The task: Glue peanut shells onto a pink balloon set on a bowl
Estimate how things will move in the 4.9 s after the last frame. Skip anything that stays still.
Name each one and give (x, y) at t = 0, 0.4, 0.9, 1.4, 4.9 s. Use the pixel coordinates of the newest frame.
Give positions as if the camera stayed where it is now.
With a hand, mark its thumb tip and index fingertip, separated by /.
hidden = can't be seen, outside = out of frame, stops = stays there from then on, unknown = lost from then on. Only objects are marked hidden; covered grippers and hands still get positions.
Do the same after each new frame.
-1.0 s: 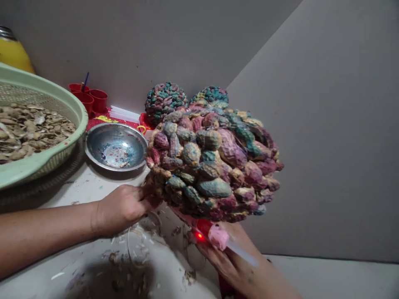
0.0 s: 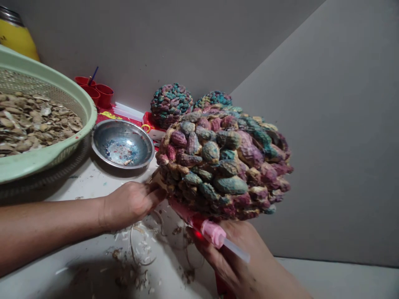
large peanut-shell balloon with paper cup base: (224, 163) (225, 165) (226, 165) (219, 163) (171, 145)
pink hot glue gun: (205, 227) (205, 229) (207, 231) (242, 251) (217, 218)
short pale cord: (132, 243) (132, 243) (132, 243) (132, 243) (135, 227)
left hand: (156, 200)/(164, 199) (158, 202)/(168, 197) (158, 201)/(169, 196) (162, 204)/(167, 197) (166, 197)/(166, 191)
right hand: (209, 232)/(203, 244) (210, 231)/(204, 243) (211, 231)/(204, 239) (231, 248)/(232, 260) (151, 199)/(155, 181)

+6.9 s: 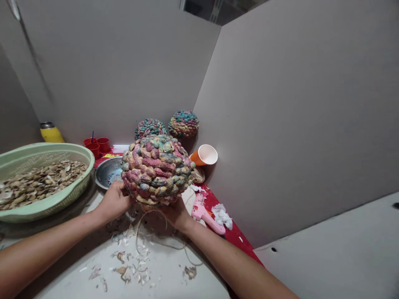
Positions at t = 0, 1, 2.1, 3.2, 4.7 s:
large peanut-shell balloon with paper cup base: (156, 170) (155, 168) (144, 167) (147, 111) (142, 59)
short pale cord: (137, 233) (134, 239) (133, 231) (124, 238) (153, 196)
left hand: (142, 194)/(142, 192) (145, 215)/(143, 188) (155, 205)/(155, 194) unknown
right hand: (150, 204)/(150, 187) (151, 202)/(148, 196) (179, 191)/(177, 194) (175, 149)/(172, 163) (191, 112)/(182, 132)

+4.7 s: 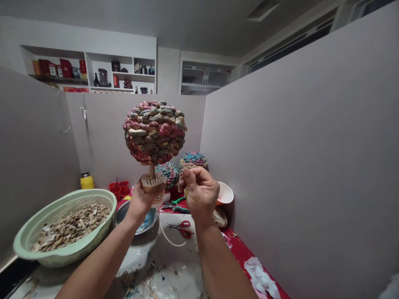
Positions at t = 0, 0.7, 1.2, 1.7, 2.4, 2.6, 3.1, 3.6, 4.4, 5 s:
large peanut-shell balloon with paper cup base: (155, 135) (165, 135) (169, 137) (164, 136) (163, 134) (181, 144) (201, 139) (227, 132) (189, 138) (184, 137)
short pale cord: (167, 238) (144, 254) (136, 256) (134, 256) (149, 241) (162, 250) (179, 252) (194, 261) (174, 253) (173, 251)
left hand: (167, 184)/(160, 180) (166, 194)/(169, 188) (163, 196)/(178, 193) (159, 195)/(182, 195) (170, 196)/(164, 184) (176, 198)/(165, 180) (159, 182)/(164, 179) (159, 184)/(156, 178) (184, 206)/(176, 193) (184, 204)/(177, 197)
right hand: (185, 168)/(184, 180) (172, 172)/(165, 175) (174, 173)/(164, 178) (177, 173)/(164, 182) (158, 192)/(157, 169) (155, 190)/(154, 176) (171, 179)/(166, 169) (192, 175)/(180, 163) (168, 180)/(164, 175) (167, 182)/(163, 177)

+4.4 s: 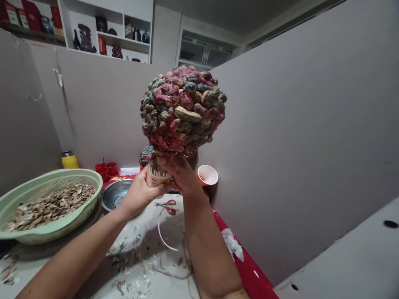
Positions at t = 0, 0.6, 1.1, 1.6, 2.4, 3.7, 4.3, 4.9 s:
large peanut-shell balloon with paper cup base: (182, 114) (177, 112) (148, 88) (122, 72) (102, 67) (163, 120) (163, 120) (191, 112)
short pale cord: (159, 228) (158, 227) (134, 223) (143, 216) (170, 189) (179, 187) stops
left hand: (171, 186)/(164, 174) (171, 184)/(165, 178) (153, 170)/(155, 163) (140, 160)/(140, 157) (123, 155)/(132, 150) (165, 178)/(163, 173) (162, 175)/(163, 172) (152, 165)/(154, 159)
right hand: (157, 159)/(153, 155) (155, 161)/(151, 157) (155, 172)/(147, 157) (137, 191)/(140, 197) (158, 176)/(158, 172) (153, 162)/(146, 157) (155, 163)/(147, 155) (168, 156)/(163, 151)

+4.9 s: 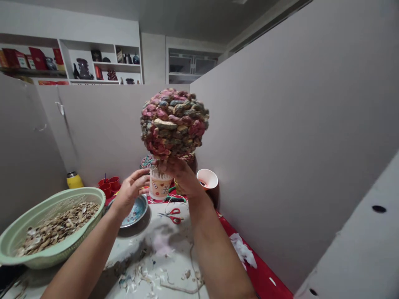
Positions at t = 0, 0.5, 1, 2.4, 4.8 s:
large peanut-shell balloon with paper cup base: (174, 126) (195, 127) (187, 132) (160, 152) (179, 138)
small teal and pink peanut-shell ball: (148, 164) (148, 164) (148, 164) (148, 164) (156, 166)
left hand: (146, 177)/(150, 171) (139, 171)/(141, 170) (146, 175)/(143, 174) (106, 165)/(100, 155) (160, 172)/(142, 161)
right hand: (158, 167)/(155, 163) (172, 160)/(172, 156) (170, 162)/(171, 157) (158, 171)/(158, 161) (170, 163)/(176, 160)

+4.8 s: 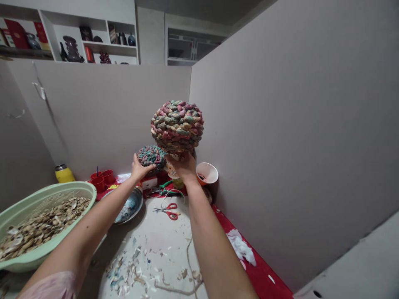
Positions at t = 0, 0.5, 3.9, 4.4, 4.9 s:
large peanut-shell balloon with paper cup base: (177, 129) (179, 129) hidden (163, 155) (164, 157)
small teal and pink peanut-shell ball: (152, 159) (151, 153) hidden (133, 162) (135, 164)
left hand: (156, 165)/(136, 153) (154, 160)/(136, 142) unknown

